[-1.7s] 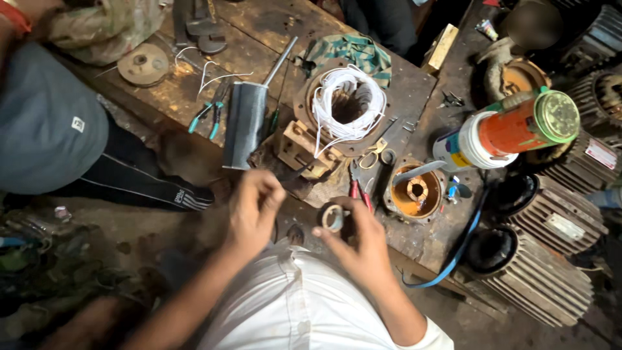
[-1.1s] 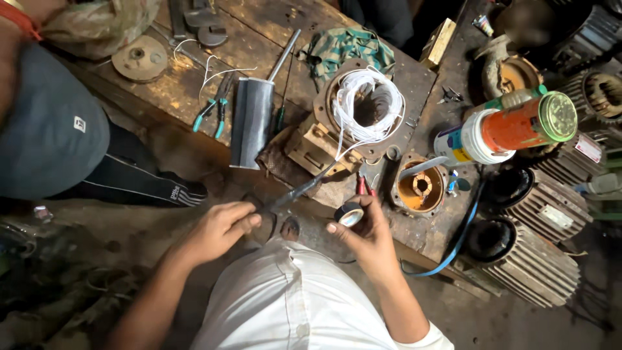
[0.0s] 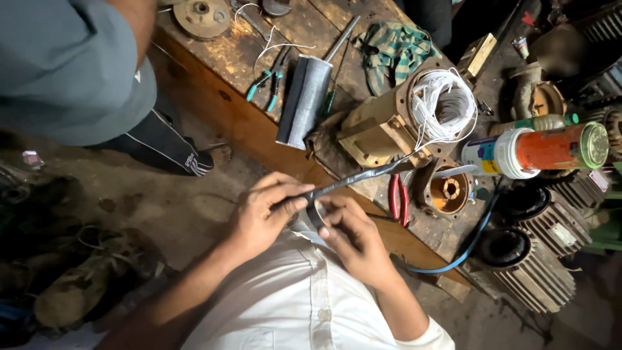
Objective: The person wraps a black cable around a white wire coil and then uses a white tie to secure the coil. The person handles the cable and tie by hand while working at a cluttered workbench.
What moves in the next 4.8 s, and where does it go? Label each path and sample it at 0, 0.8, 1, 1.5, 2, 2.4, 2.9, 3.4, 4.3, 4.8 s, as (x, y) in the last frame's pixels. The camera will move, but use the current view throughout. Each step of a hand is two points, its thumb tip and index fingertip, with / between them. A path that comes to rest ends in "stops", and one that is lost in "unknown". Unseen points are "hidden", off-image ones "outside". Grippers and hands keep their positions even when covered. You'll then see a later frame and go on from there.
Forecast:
black electrical tape roll: (316, 216) (320, 215) (319, 218) (308, 183) (320, 200) (318, 221) (314, 178) (327, 190) (327, 172) (331, 182)
black cable: (335, 186) (338, 191) (340, 189) (344, 189) (359, 184) (346, 192) (350, 184) (370, 179) (353, 183) (375, 177)
left hand: (304, 202)/(309, 185) (306, 207)/(305, 198) (297, 205)/(306, 194) (318, 195)/(324, 193) (308, 215)/(307, 196) (321, 187)/(301, 213) (323, 187)/(306, 192) (317, 216)/(307, 195) (330, 176)/(312, 193) (329, 198)/(317, 190)
right hand: (321, 234)/(328, 230) (323, 228)/(322, 222) (326, 254)/(322, 229) (327, 216)/(340, 208) (336, 221)/(343, 207) (325, 216)/(327, 219) (338, 206)/(338, 203) (362, 198)/(341, 198) (345, 205)/(345, 200) (354, 196)/(347, 187)

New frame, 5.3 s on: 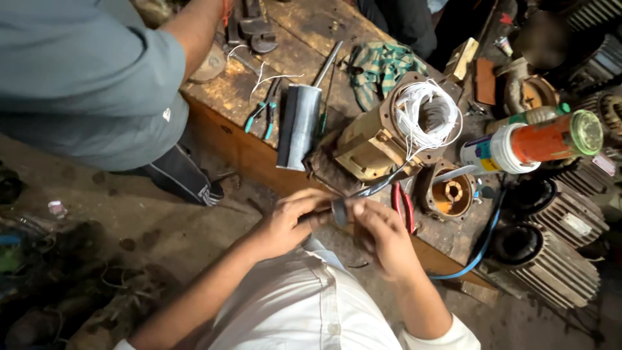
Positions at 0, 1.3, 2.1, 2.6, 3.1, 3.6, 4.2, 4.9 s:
black electrical tape roll: (339, 212) (349, 212) (355, 213) (352, 201) (350, 188) (358, 208) (362, 202) (364, 182)
black cable: (367, 192) (362, 194) (362, 192) (359, 192) (336, 196) (366, 191) stops
left hand: (329, 218)/(330, 204) (341, 209)/(331, 202) (344, 201)/(335, 202) (348, 182)/(335, 203) (349, 202)/(329, 197) (352, 202)/(344, 181) (356, 177)/(339, 196) (359, 179)/(343, 198)
right hand: (356, 210)/(342, 212) (355, 211)/(352, 219) (371, 211)/(360, 220) (360, 214)/(360, 199) (376, 190)/(355, 185) (373, 204)/(362, 207) (365, 206)/(360, 198) (371, 200)/(365, 195)

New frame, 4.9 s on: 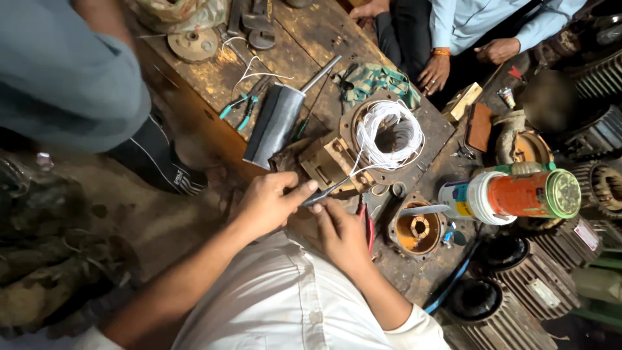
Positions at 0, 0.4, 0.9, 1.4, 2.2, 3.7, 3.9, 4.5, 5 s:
black electrical tape roll: (316, 192) (319, 179) (331, 196) (321, 202) (322, 171) (332, 175) (335, 194) (336, 178) (337, 163)
black cable: (317, 197) (326, 190) (341, 184) (328, 186) (330, 185) (334, 186) (334, 184) (340, 182) (343, 179)
left hand: (312, 188)/(293, 204) (317, 193)/(297, 189) (317, 202)/(315, 188) (324, 173)/(309, 177) (325, 182)/(310, 182) (329, 175)/(319, 185) (333, 176)/(318, 178) (341, 169)/(323, 177) (345, 172)/(324, 179)
right hand: (320, 212)/(317, 207) (350, 190)/(333, 184) (359, 192)/(341, 198) (327, 206)/(326, 204) (351, 183)/(337, 182) (347, 196)/(346, 186) (337, 196)/(337, 194) (335, 201)/(335, 190) (355, 186)/(349, 180)

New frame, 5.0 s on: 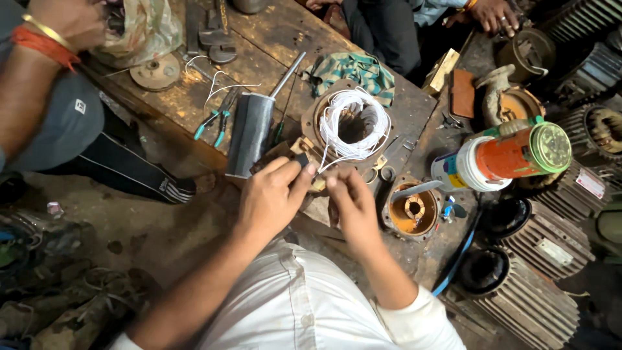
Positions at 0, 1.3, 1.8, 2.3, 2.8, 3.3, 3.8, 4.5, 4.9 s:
black electrical tape roll: (302, 161) (319, 178) (301, 152) (314, 180) (329, 188) (372, 208) (382, 183) stops
black cable: (313, 176) (309, 172) (309, 172) (310, 172) (317, 174) (314, 181) (276, 197) (271, 206) (278, 201)
left hand: (312, 169)/(295, 180) (302, 176)/(310, 164) (306, 185)/(311, 156) (304, 166)/(302, 154) (314, 168)/(308, 171) (322, 182)/(313, 175) (260, 201)/(256, 187) (222, 210)/(229, 209) (235, 203)/(235, 206)
right hand: (328, 180)/(323, 175) (315, 195)/(316, 187) (322, 160)/(312, 152) (320, 179)/(311, 163) (324, 193)/(320, 193) (363, 220)/(363, 204) (362, 224)/(370, 214) (332, 222)/(336, 211) (365, 190)/(381, 171)

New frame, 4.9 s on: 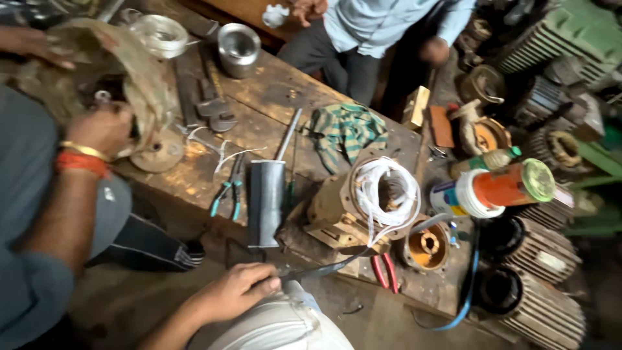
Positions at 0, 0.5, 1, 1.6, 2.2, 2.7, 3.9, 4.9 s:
black cable: (316, 271) (314, 272) (314, 270) (303, 268) (271, 286) (262, 258) (405, 175) (367, 139)
left hand: (277, 284)/(272, 283) (277, 284)/(272, 281) (281, 279)/(274, 279) (272, 281)/(270, 274) (261, 300)/(254, 284) (310, 282)/(313, 251) (374, 231)/(386, 226) (380, 224)/(386, 208)
right hand: (426, 269)/(440, 251) (400, 271)/(411, 249) (434, 266)/(448, 245) (456, 257)/(474, 234) (291, 304)/(287, 279) (296, 274)/(305, 249) (448, 200)/(471, 181) (394, 166)/(399, 149)

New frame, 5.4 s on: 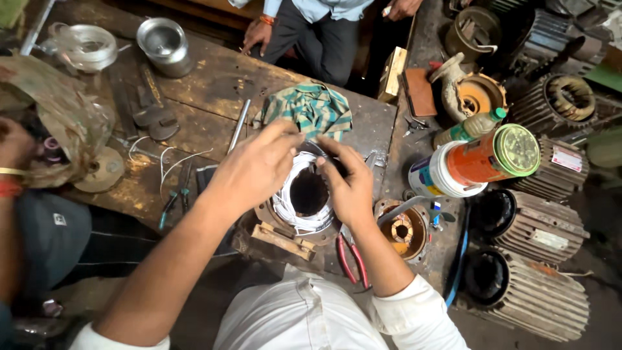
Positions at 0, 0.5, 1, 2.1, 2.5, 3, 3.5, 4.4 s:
black cable: (311, 147) (313, 158) (313, 155) (288, 150) (291, 155) (300, 155) stops
left hand: (296, 153)/(302, 138) (303, 173)/(300, 159) (310, 192)/(302, 162) (307, 234)/(312, 216) (290, 244)/(300, 225) (304, 234)/(293, 222) (307, 225)/(300, 205) (282, 176)/(279, 173)
right hand: (319, 162)/(321, 140) (326, 172)/(322, 156) (328, 170)/(324, 155) (339, 254)/(321, 203) (334, 238)/(318, 212) (320, 258)/(317, 212) (320, 222)/(314, 211) (318, 220)/(312, 210)

